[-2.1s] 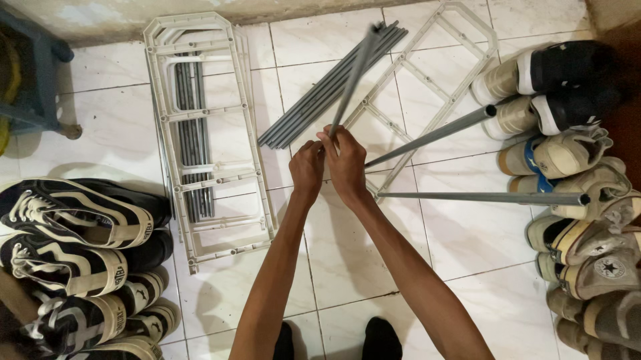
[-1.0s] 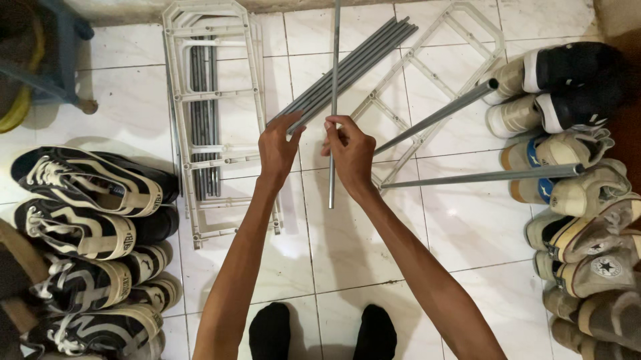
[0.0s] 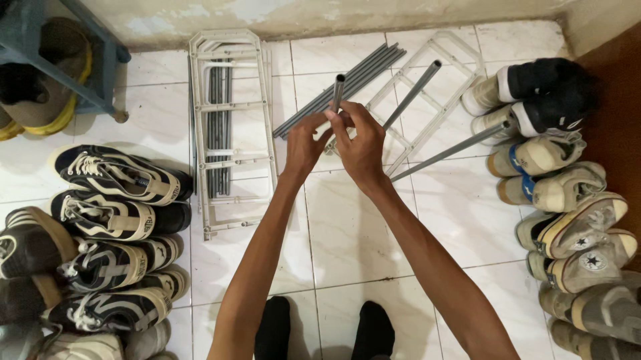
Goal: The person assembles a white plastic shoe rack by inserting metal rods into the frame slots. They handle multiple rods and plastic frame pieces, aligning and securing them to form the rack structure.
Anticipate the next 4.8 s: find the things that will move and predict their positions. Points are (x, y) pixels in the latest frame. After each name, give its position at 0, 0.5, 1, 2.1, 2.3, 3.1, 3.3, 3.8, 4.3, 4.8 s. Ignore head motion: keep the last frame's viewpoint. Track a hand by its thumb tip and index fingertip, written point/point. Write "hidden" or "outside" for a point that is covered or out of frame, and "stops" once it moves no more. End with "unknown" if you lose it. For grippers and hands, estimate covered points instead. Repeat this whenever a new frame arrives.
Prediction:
gray metal rod: (337, 102) (352, 90) (359, 83) (345, 87) (346, 89) (344, 77) (331, 75) (351, 78) (350, 88) (352, 85)
white plastic rack frame with rods: (413, 102) (413, 102) (409, 100) (406, 100) (407, 99) (404, 101) stops
left hand: (332, 128)/(331, 113) (330, 135)/(330, 125) (327, 138)/(330, 131) (327, 135)/(329, 128) (326, 138)/(328, 130) (330, 140)/(329, 133) (327, 140)/(328, 133) (325, 143)/(324, 140) (327, 145)/(326, 147) (327, 145)/(329, 141)
right hand: (329, 112)/(334, 104) (333, 117)/(337, 113) (337, 112)/(338, 108) (330, 114)/(334, 109) (331, 114)/(335, 109) (330, 108)/(335, 107) (322, 105)/(328, 107) (331, 103)/(335, 106) (328, 125)/(328, 118) (331, 129)/(330, 124)

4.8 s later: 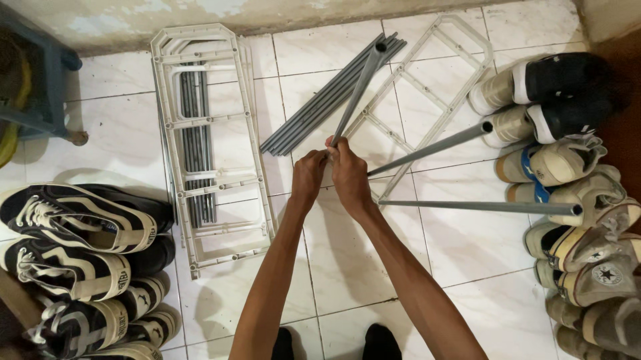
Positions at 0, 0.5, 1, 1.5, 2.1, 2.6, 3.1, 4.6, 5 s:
gray metal rod: (357, 95) (376, 94) (363, 85) (367, 88) (371, 90) (383, 90) (383, 86) (381, 89) (387, 95)
white plastic rack frame with rods: (413, 108) (414, 107) (411, 107) (413, 113) (412, 112) (413, 114) (419, 113) (426, 110) (421, 110)
left hand: (326, 158)/(327, 153) (325, 160)/(326, 154) (345, 134)/(338, 116) (355, 126)/(357, 118) (370, 97)/(374, 101) (369, 93)/(368, 117) (368, 86)/(376, 115) (386, 91)/(385, 100) (419, 85)/(375, 117)
right hand: (332, 148)/(331, 142) (333, 146)/(336, 142) (319, 149)/(325, 135) (327, 160)/(328, 158) (324, 166)/(327, 149) (326, 161)/(331, 142) (350, 145)/(347, 122) (336, 138)/(343, 126) (343, 137)/(349, 139)

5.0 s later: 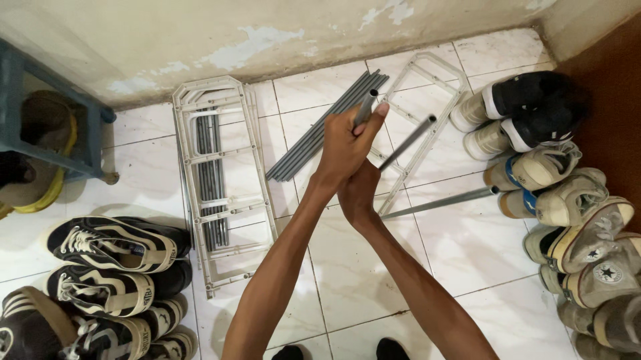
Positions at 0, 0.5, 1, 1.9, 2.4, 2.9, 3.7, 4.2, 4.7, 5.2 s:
gray metal rod: (361, 118) (360, 117) (359, 117) (351, 119) (374, 122) (345, 120) (351, 117) (345, 119) (344, 133) (344, 133)
left hand: (386, 108)/(354, 136) (375, 106)/(369, 114) (387, 100)/(351, 130) (374, 93)/(352, 133) (400, 103)/(365, 135) (357, 122)/(349, 116) (359, 121)/(360, 127) (331, 122)/(344, 137) (350, 142)/(347, 138) (372, 181)/(372, 167)
right hand: (335, 160)/(342, 161) (330, 165)/(340, 150) (342, 157)/(341, 152) (332, 165)/(338, 166) (343, 164)/(346, 163) (349, 149)/(370, 112) (347, 101)/(339, 110) (337, 148)/(352, 114) (367, 181)/(366, 173) (385, 209)/(394, 224)

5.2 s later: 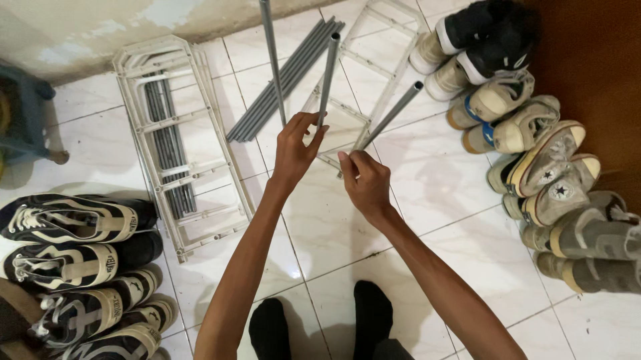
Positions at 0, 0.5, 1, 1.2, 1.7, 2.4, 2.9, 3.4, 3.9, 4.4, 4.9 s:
gray metal rod: (273, 62) (273, 62) (273, 62) (273, 62) (249, 51) (198, 74) (236, 106) (258, 113) (285, 111) (315, 118) (319, 116)
white plastic rack frame with rods: (361, 85) (352, 85) (349, 88) (351, 85) (348, 80) (368, 62) (391, 57) (395, 61) (418, 64) (447, 82) (456, 92)
left hand: (326, 127)/(323, 112) (319, 139)/(317, 132) (316, 146)/(314, 140) (315, 145)/(313, 140) (307, 142)/(306, 135) (297, 131)/(294, 125) (284, 158)/(275, 137) (341, 175)/(342, 161) (333, 169)/(344, 155) (360, 172)/(366, 163) (358, 173)/(367, 164)
right hand: (341, 154)/(352, 168) (351, 169)/(347, 155) (347, 144)/(356, 143) (343, 144)/(360, 139) (351, 141)/(361, 134) (359, 122)/(369, 114) (381, 116)/(394, 109) (387, 117)/(400, 109) (402, 126)/(414, 119) (425, 134)/(436, 134) (423, 142)/(431, 144)

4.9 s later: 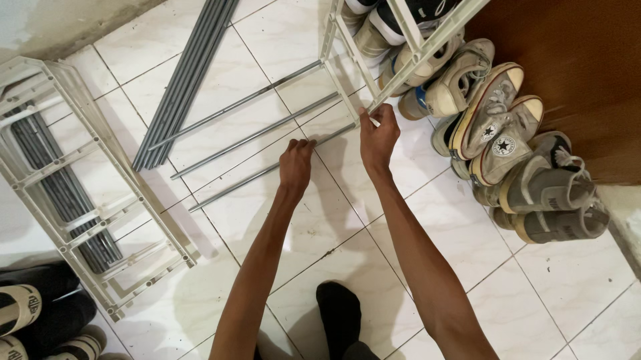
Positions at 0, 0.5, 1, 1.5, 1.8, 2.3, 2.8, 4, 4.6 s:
white plastic rack frame: (80, 185) (80, 185) (80, 185) (80, 185) (49, 169) (49, 170) (34, 160) (26, 173) (37, 161)
left hand: (304, 155)/(312, 143) (299, 146)/(297, 138) (196, 161)/(196, 152) (109, 231)/(100, 218) (114, 241)/(100, 231) (79, 253)/(41, 257) (72, 242)/(59, 232) (79, 235)/(59, 230) (104, 224)/(83, 221)
right hand: (361, 111)/(370, 112) (337, 126)/(351, 137) (253, 140)/(264, 143) (163, 205)/(170, 194) (157, 218)/(164, 200) (174, 199)/(175, 180) (152, 177)/(152, 158) (215, 156)/(217, 154) (215, 158)/(214, 151)

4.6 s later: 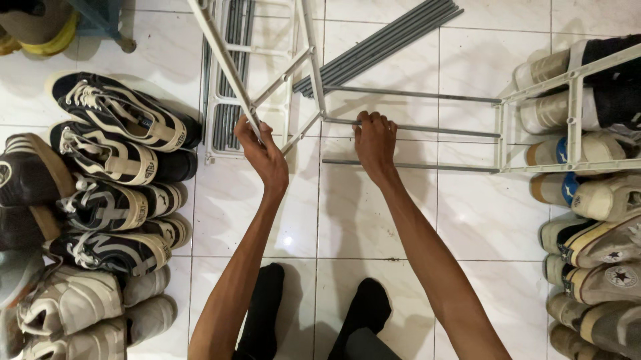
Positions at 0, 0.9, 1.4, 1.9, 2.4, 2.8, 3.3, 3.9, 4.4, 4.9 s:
white plastic rack frame: (262, 50) (268, 48) (254, 48) (240, 48) (241, 51) (239, 55) (237, 54) (257, 49) (288, 35) (287, 17)
left hand: (264, 125)/(251, 113) (282, 127)/(271, 116) (305, 142)/(296, 136) (306, 145)/(294, 139) (304, 146)/(294, 140) (302, 146)/(292, 138) (303, 144)/(291, 136) (315, 145)/(305, 137) (328, 146)/(317, 137) (333, 141)/(321, 128)
right hand: (355, 128)/(359, 122) (356, 130)/(360, 124) (358, 128)/(363, 122) (360, 125)/(365, 119) (362, 126)/(367, 120) (363, 127)/(368, 120) (364, 125)/(370, 118) (383, 130)/(386, 127) (472, 149)/(469, 161) (514, 167)/(538, 162)

